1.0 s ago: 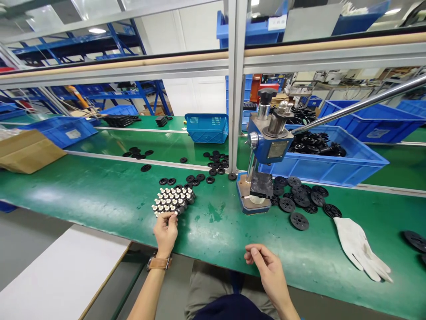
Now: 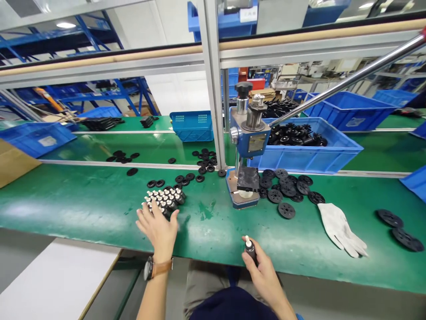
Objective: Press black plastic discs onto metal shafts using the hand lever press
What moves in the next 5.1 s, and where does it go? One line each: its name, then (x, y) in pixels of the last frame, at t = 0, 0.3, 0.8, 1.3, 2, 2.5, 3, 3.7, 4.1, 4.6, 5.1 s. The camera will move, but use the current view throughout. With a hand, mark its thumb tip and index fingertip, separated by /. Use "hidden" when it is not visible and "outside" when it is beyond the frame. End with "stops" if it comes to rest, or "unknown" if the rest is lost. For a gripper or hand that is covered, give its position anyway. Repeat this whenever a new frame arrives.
metal shaft with white tip: (250, 249) (244, 249) (241, 242) (240, 247) (247, 254) (247, 249) (245, 247) (244, 252) (244, 253) (244, 256) (244, 257)
large black plastic disc: (286, 211) (286, 211) (286, 211) (286, 211) (286, 211) (286, 211) (285, 212) (260, 245) (259, 247) (260, 252) (262, 255)
left hand: (178, 209)/(159, 200) (168, 205)/(154, 194) (235, 241)/(240, 235) (243, 250)/(242, 245) (250, 257)/(248, 255) (250, 254)/(249, 252) (246, 240)/(249, 242) (252, 247)/(247, 255) (249, 244)/(248, 256) (244, 240)/(241, 256) (245, 239)/(240, 255)
right hand: (244, 253)/(243, 239) (237, 252)/(235, 237) (237, 247)/(243, 223) (249, 250)/(247, 233) (253, 255)/(248, 249) (253, 252)/(248, 245) (278, 211)/(283, 209) (267, 250)/(252, 234) (263, 264)/(252, 235) (265, 277)/(254, 238) (263, 277)/(255, 243)

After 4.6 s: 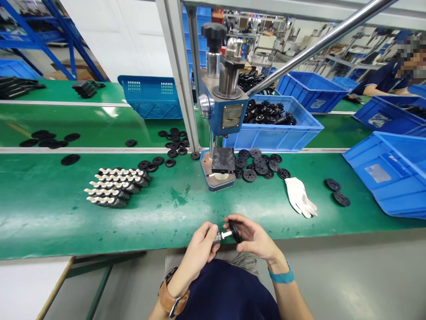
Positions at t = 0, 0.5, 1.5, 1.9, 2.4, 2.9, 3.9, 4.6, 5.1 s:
metal shaft with white tip: (219, 237) (219, 238) (223, 253) (223, 260) (212, 243) (213, 236) (176, 225) hidden hidden
large black plastic disc: (235, 231) (237, 233) (233, 251) (232, 259) (220, 245) (221, 237) (176, 219) (185, 254) (233, 280)
small black plastic disc: (170, 163) (170, 163) (170, 163) (170, 163) (170, 163) (170, 163) (168, 168) (184, 266) (242, 288)
left hand: (219, 223)/(216, 237) (220, 222)/(216, 236) (222, 260)/(224, 257) (222, 267)/(223, 259) (210, 246)/(216, 240) (212, 241)/(215, 239) (177, 224)/(181, 222) (186, 267)/(198, 252) (230, 261)/(235, 257)
right hand: (240, 253)/(229, 219) (237, 253)/(230, 223) (234, 278)/(228, 230) (237, 284)/(229, 236) (224, 256)/(211, 229) (217, 259)/(210, 223) (163, 173)/(166, 166) (191, 279)/(166, 261) (250, 292)/(227, 289)

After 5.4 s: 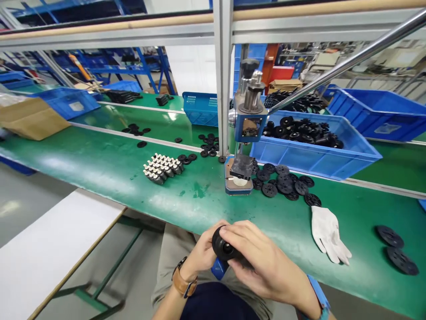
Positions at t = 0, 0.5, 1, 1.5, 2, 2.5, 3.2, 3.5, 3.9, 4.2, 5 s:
metal shaft with white tip: hidden hidden hidden hidden (205, 233) (215, 243) (212, 238) (209, 244) (211, 244) stops
large black plastic disc: (224, 244) (214, 236) (195, 237) (202, 235) (215, 231) (220, 240) (211, 235) (207, 241) (209, 242) stops
small black plastic disc: (227, 247) (215, 237) (185, 239) (195, 234) (220, 229) (222, 240) (213, 234) (207, 241) (211, 241) (211, 241) (213, 239)
left hand: (227, 239)/(235, 240) (218, 235)/(223, 233) (201, 235)/(211, 233) (207, 236)/(216, 235) (212, 236)/(217, 233) (216, 247)/(219, 245) (213, 238)/(219, 235) (213, 245)/(212, 246) (217, 245)/(212, 248) (216, 242)/(219, 242) (218, 238)/(217, 243)
right hand: (234, 257)/(217, 236) (215, 252)/(213, 225) (192, 253)/(186, 224) (197, 249)/(195, 220) (220, 243)/(220, 207) (232, 227)/(209, 217) (217, 241)/(210, 209) (186, 266)/(198, 220) (189, 263)/(200, 224) (192, 258)/(199, 229) (201, 247)/(204, 229)

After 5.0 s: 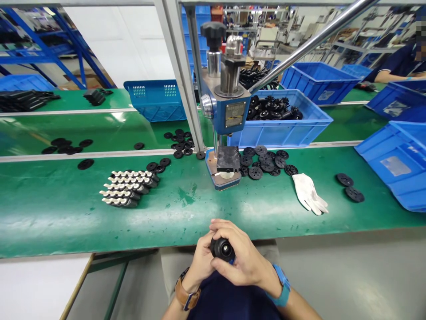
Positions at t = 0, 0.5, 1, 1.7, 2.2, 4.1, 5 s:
metal shaft with white tip: (223, 249) (228, 241) (207, 156) (222, 145) (222, 145) hidden hidden
large black plastic disc: (222, 249) (227, 241) (209, 163) (223, 153) (224, 152) hidden hidden
small black plastic disc: (226, 249) (232, 240) hidden hidden hidden hidden hidden
press lever with red knob: (318, 39) (318, 39) (318, 39) (313, 104) (287, 134) (349, 20) (349, 20)
left hand: (228, 243)/(227, 246) (227, 239)/(224, 230) (219, 159)/(216, 159) (231, 145)/(231, 146) (230, 148)/(231, 147) (162, 204)/(167, 198) (140, 211)/(141, 216)
right hand: (215, 262)/(212, 243) (221, 255)/(220, 229) (299, 156)/(309, 125) unknown

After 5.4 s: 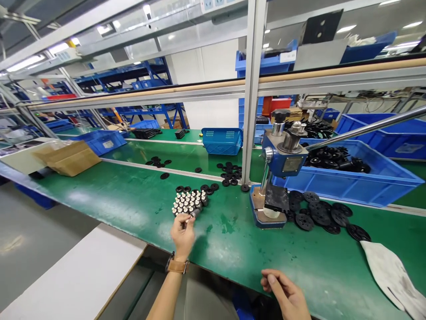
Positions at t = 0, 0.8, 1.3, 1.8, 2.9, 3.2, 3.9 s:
metal shaft with white tip: (189, 219) (259, 257) (261, 268) (263, 273) (264, 281) (264, 277) (263, 273)
left hand: (194, 214)/(191, 218) (263, 261)/(264, 258) (268, 276)/(267, 269) (265, 280)/(262, 272) (272, 287)/(261, 286) (270, 274)/(262, 279) (265, 259)/(267, 277)
right hand: (269, 273)/(261, 273) (254, 271)/(261, 241) (270, 273)/(263, 258) (271, 273)/(264, 265) (273, 289)/(264, 277) (273, 284)/(263, 269) (267, 271)/(267, 270)

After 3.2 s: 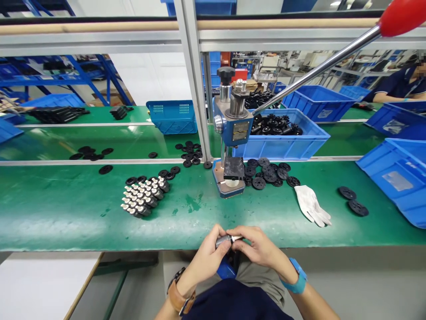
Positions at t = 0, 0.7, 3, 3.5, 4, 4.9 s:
metal shaft with white tip: (225, 241) (225, 237) (216, 228) (214, 227) (215, 227) (223, 231)
large black plastic disc: (248, 180) (248, 180) (248, 180) (248, 176) (249, 177) (235, 219)
left hand: (229, 237)/(224, 243) (225, 226)/(229, 239) (216, 223)/(213, 233) (214, 223)/(213, 233) (214, 224)/(213, 233) (223, 228)/(223, 234)
right hand: (232, 243)/(224, 234) (228, 235)/(229, 233) unknown

